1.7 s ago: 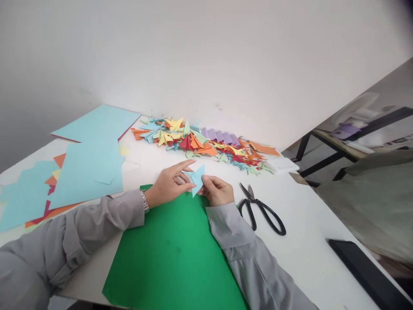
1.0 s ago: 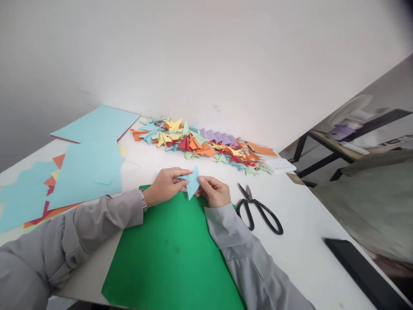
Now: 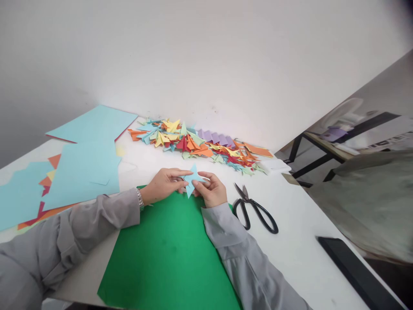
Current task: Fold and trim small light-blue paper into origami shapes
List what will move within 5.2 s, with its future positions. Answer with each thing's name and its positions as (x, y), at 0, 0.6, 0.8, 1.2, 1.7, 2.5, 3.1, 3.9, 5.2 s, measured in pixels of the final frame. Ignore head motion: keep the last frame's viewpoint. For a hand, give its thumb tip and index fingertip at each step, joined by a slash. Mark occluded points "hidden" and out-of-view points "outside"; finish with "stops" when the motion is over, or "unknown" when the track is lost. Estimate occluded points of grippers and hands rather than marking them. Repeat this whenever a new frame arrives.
small light-blue origami piece: (192, 181) (189, 175) (190, 177) (186, 176) (183, 177) (181, 172) stops
black-handled scissors: (250, 205) (250, 205) (250, 205) (250, 205) (250, 205) (245, 206) (235, 179) (201, 202) (199, 202)
left hand: (189, 185)/(194, 174) (187, 181)/(189, 174) (188, 184)/(190, 174) (186, 182)/(188, 173) (186, 176)/(187, 169) (182, 174)/(185, 165) (179, 171)/(181, 161) (183, 171)/(185, 163) (183, 172)/(185, 164)
right hand: (193, 181)/(199, 174) (187, 187)/(195, 171) (185, 189)/(195, 169) (185, 190)/(193, 168) (187, 188)/(196, 169) (243, 211)/(254, 205) (235, 183)/(235, 177) (194, 197)/(191, 197) (193, 196)/(189, 197)

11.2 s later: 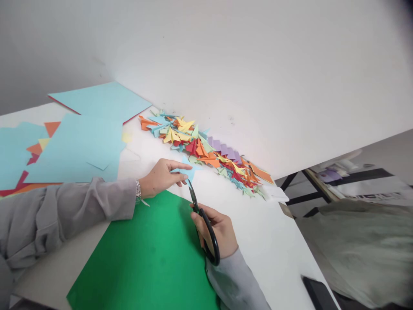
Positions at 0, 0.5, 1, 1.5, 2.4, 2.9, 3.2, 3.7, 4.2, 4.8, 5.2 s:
small light-blue origami piece: (188, 171) (188, 171) (189, 171) (188, 173) (192, 193) (204, 195) (193, 214) (202, 190) (202, 195) (205, 195) (206, 193)
black-handled scissors: (201, 218) (201, 218) (202, 219) (217, 197) (223, 198) stops
left hand: (189, 178)/(192, 168) (189, 178)/(192, 169) (188, 177)/(191, 168) (190, 176)/(192, 166) (192, 199)/(204, 181) (195, 199)/(203, 190) (197, 208)/(201, 200) (199, 191)/(191, 186) (198, 200)/(195, 193) (196, 201)/(201, 198) (199, 200)/(199, 197)
right hand: (190, 211)/(187, 207) (189, 213)/(187, 207) (188, 215)/(187, 207) (211, 201)/(222, 190) (195, 205)/(207, 184) (206, 199)/(205, 201) (196, 205)/(198, 203) (207, 202)/(221, 183) (205, 201)/(200, 194) (200, 201)/(201, 193) (202, 200)/(202, 197)

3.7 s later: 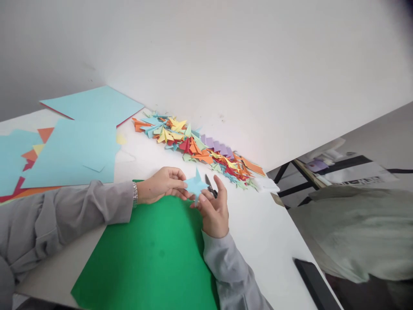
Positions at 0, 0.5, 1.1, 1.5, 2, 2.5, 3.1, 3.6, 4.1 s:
left hand: (192, 186)/(185, 182) (192, 194)/(189, 189) (191, 196)/(195, 193) (193, 194)/(194, 192) (191, 198)/(190, 196) (193, 194)/(191, 190) (190, 202)/(192, 194) (191, 196)/(189, 195) (191, 197)/(188, 194)
right hand: (200, 195)/(214, 177) (199, 195)/(194, 189) (194, 195)/(195, 188) (196, 194)/(196, 192) (199, 192)/(198, 192) (197, 194)/(195, 193) (194, 194)/(195, 191) (193, 196)/(194, 192) (192, 198)/(192, 193)

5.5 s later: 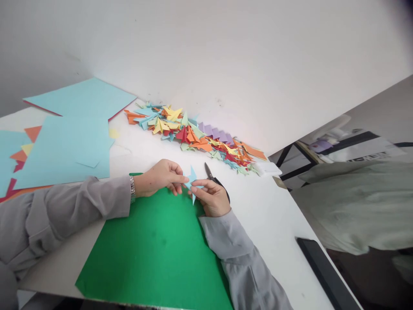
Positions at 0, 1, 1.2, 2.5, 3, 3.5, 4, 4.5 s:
left hand: (192, 182)/(182, 182) (192, 183)/(182, 182) (191, 183)/(182, 182) (194, 185)/(187, 176) (191, 185)/(186, 176) (191, 189)/(188, 177) (191, 191)/(189, 178) (190, 187)/(188, 175)

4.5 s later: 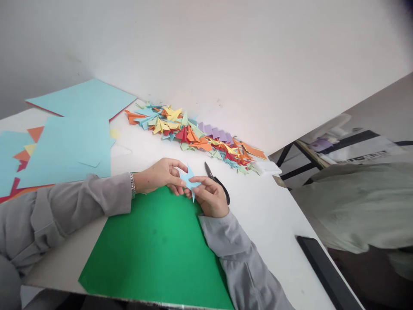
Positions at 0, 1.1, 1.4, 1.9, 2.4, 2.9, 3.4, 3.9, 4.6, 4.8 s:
left hand: (190, 186)/(188, 175) (190, 178)/(192, 172) (191, 187)/(191, 175) (190, 187)/(192, 174) (189, 173)/(190, 168) (191, 189)/(184, 183) (189, 190)/(188, 186) stops

